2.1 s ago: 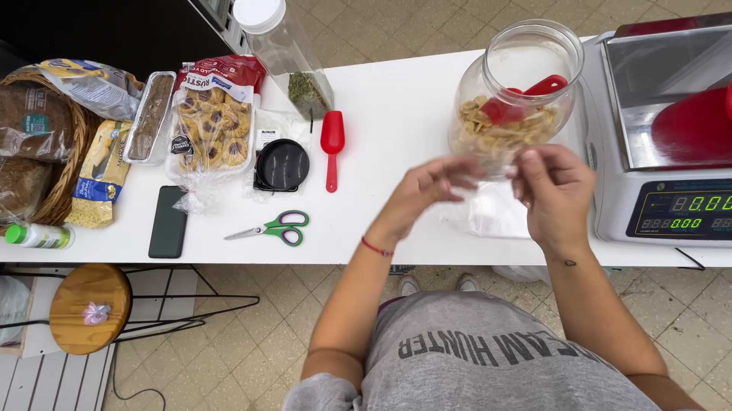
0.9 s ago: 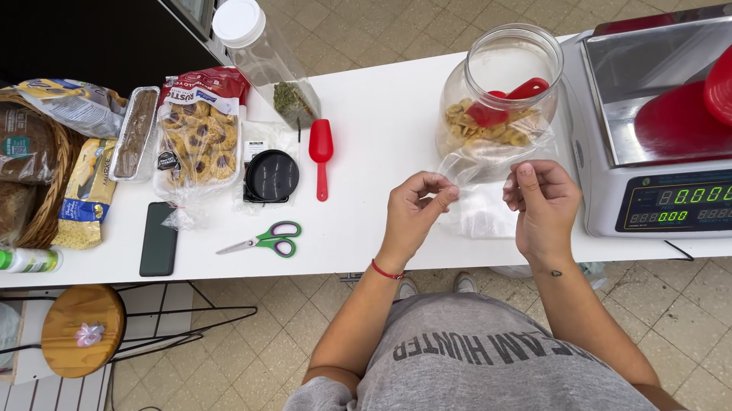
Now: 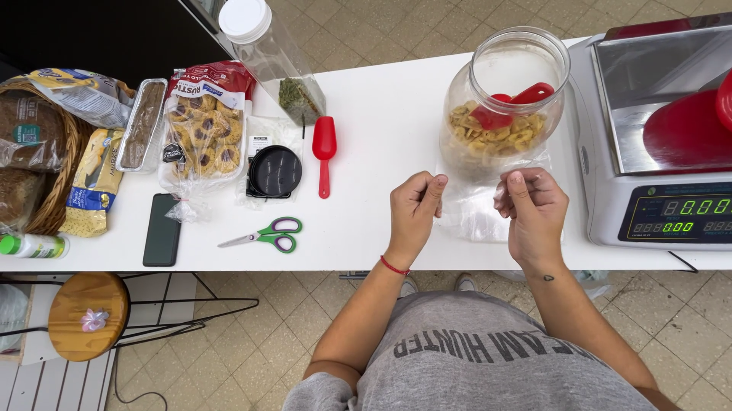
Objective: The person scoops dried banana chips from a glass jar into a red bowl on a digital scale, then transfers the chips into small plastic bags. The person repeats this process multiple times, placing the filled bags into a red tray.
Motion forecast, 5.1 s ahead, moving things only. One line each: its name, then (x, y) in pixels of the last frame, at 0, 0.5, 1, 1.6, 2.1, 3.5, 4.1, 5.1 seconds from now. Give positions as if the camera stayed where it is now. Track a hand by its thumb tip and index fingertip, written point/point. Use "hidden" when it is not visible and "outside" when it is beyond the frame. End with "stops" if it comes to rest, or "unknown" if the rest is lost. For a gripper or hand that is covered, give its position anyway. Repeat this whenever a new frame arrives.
small clear plastic bag: (480, 183) (474, 179) (469, 187) (465, 202) (472, 211) (504, 211) (428, 199) (439, 202)
left hand: (441, 177)/(442, 202) (435, 174)/(438, 196) (442, 182)/(444, 177) (439, 177)/(438, 190) (449, 193)/(449, 190) (464, 205)/(463, 210) (401, 188)/(396, 194) (410, 188)/(408, 212)
right hand: (515, 169)/(507, 177) (511, 173)/(503, 181) (505, 183)/(498, 190) (502, 193)/(496, 199) (507, 193)/(501, 199) (553, 215)/(549, 219) (538, 217)/(570, 194) (482, 199)/(474, 215)

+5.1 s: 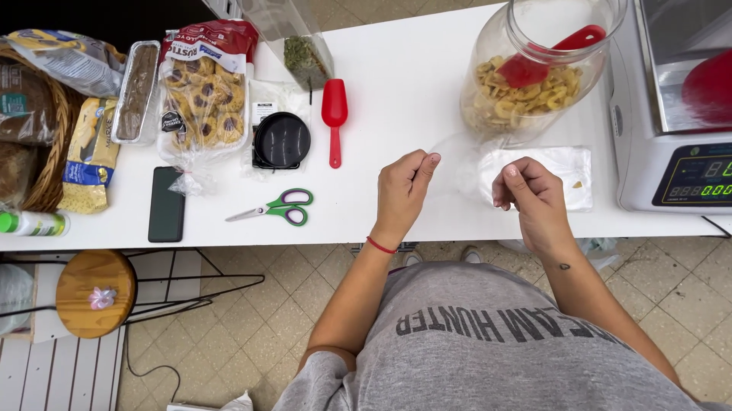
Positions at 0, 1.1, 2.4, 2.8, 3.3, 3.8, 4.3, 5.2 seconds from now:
small clear plastic bag: (463, 169) (460, 185) (511, 186) (499, 187) (501, 194) (504, 194) (494, 192) (489, 177)
left hand: (433, 154)/(429, 181) (431, 180)/(434, 163) (509, 185)/(513, 169) (500, 175)/(496, 181) (498, 191)/(501, 182) (502, 178)/(490, 190) (495, 182)/(485, 184) (476, 174)/(464, 180)
right hand: (509, 166)/(500, 183) (503, 179)/(488, 195) (522, 174)/(517, 183) (508, 165)/(506, 180) (512, 167)/(509, 186) (510, 172)/(507, 188) (507, 164)/(505, 182) (505, 179)/(507, 179)

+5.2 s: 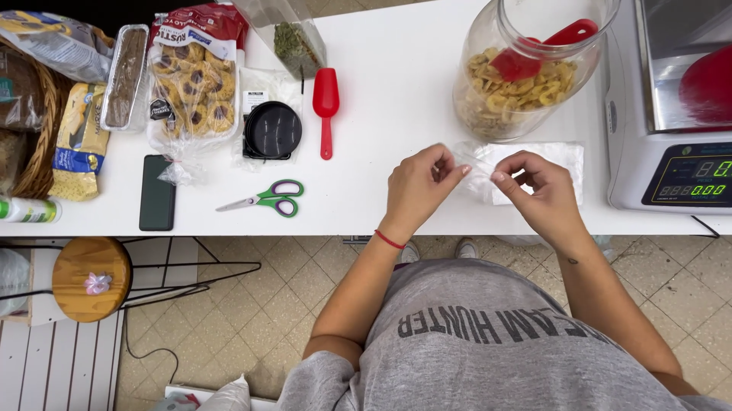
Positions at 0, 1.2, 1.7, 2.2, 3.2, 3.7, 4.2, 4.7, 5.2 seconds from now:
glass jar of banana chips: (527, 63) (527, 63) (527, 63) (527, 63) (548, 64) (510, 83) (498, 91) (491, 83) (482, 67)
large red plastic scoop: (540, 51) (540, 51) (540, 51) (540, 51) (531, 21) (530, 59) (546, 77) (566, 99) (622, 37)
small clear plastic bag: (478, 171) (464, 238) (500, 258) (478, 136) outside (607, 36) (620, 69) (598, 20) outside
left hand: (466, 169)/(453, 174) (473, 219)/(475, 214) (469, 212)/(465, 227) (459, 146)/(459, 144) (588, 68)/outside (551, 168)/(592, 75) (541, 174)/(604, 88) (558, 154)/(580, 54) (545, 94)/outside
right hand: (494, 174)/(497, 174) (491, 228)/(481, 240) (525, 206)/(529, 231) (593, 50)/(603, 34) (552, 7)/(580, 4) (578, 127)/(569, 112) (554, 122)/(550, 135) (593, 89)/(589, 89) (727, 21)/(701, 32)

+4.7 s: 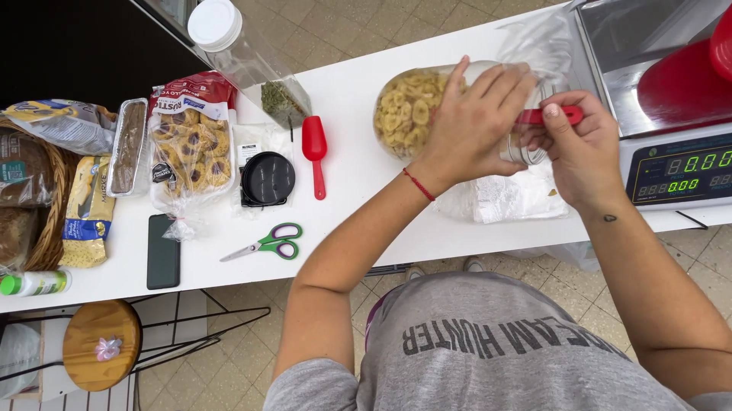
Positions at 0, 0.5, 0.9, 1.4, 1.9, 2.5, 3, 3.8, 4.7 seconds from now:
glass jar of banana chips: (457, 112) (445, 100) (451, 83) stops
large red plastic scoop: (528, 116) (563, 60) (566, 38) (529, 74) (501, 93) (489, 141) (466, 153) (562, 145) (565, 262)
small clear plastic bag: (540, 48) (432, 9) (396, 10) (369, 89) (408, 135) (420, 178) (437, 183) (444, 172) (490, 216)
left hand: (530, 166)/(530, 78) (506, 115)/(445, 38) (474, 91)/(410, 24) (355, 102)/(360, 98) (390, 146)/(394, 155) (408, 169)/(412, 171) (423, 187)/(424, 186) (432, 185)/(429, 185) (477, 200)/(469, 205)
right hand: (548, 106)/(546, 106) (644, 38)/(627, 49) (659, 13)/(637, 25) (608, 43)/(596, 54) (574, 54)/(562, 66) (535, 107)/(529, 117) (485, 132)/(486, 134) (637, 102)/(623, 102) (544, 231)/(541, 233)

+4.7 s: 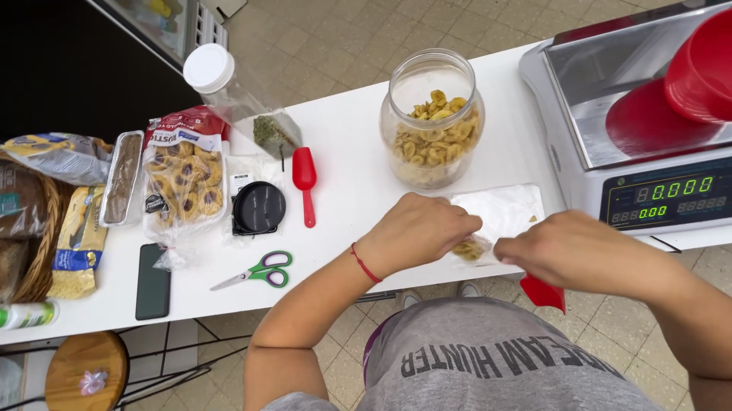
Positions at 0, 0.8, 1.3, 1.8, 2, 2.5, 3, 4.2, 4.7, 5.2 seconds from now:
glass jar of banana chips: (432, 120) (432, 120) (432, 120) (432, 120) (432, 120) (432, 120) (432, 120) (432, 120) (432, 122) (463, 155)
large red plastic scoop: (544, 290) outside outside outside outside outside outside hidden (595, 130) (505, 164)
small clear plastic bag: (471, 245) (668, 123) outside outside outside outside outside (728, 87) (728, 87) hidden
left hand: (458, 231)/(450, 236) (680, 110)/(674, 114) outside outside outside outside outside (674, 103)/(721, 60) (473, 127)/(366, 90) (501, 211)/(475, 155)
right hand: (523, 260)/(520, 262) outside outside outside outside outside outside unknown

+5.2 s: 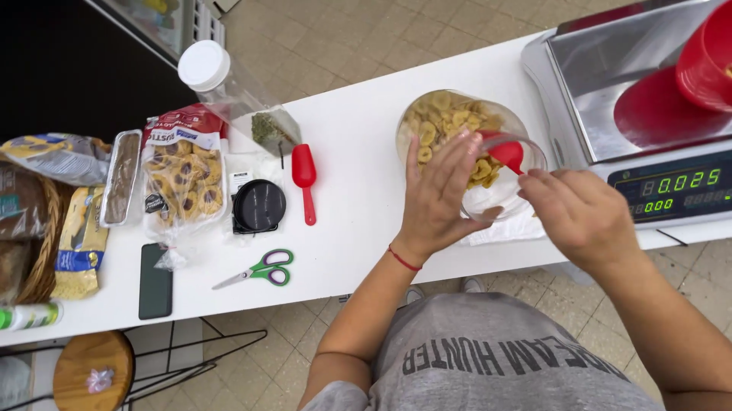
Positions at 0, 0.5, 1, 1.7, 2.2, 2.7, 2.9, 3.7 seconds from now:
glass jar of banana chips: (467, 148) (494, 153) (484, 157) (455, 140) (447, 140) (457, 117) (460, 114) (469, 118)
large red plastic scoop: (510, 158) (511, 163) (517, 164) (529, 164) (527, 151) (598, 162) (684, 166) outside
left hand: (507, 206)/(479, 148) (527, 222)/(587, 192) (521, 221)/(601, 176) (500, 195)/(488, 110) (493, 179)/(435, 92) (485, 130)/(403, 50) (484, 125)/(404, 56) outside
right hand: (531, 179)/(531, 179) (555, 215)/(558, 214) (542, 195)/(537, 198) (578, 163)/(571, 166) (596, 160)/(582, 158) (689, 188)/(661, 179) outside outside

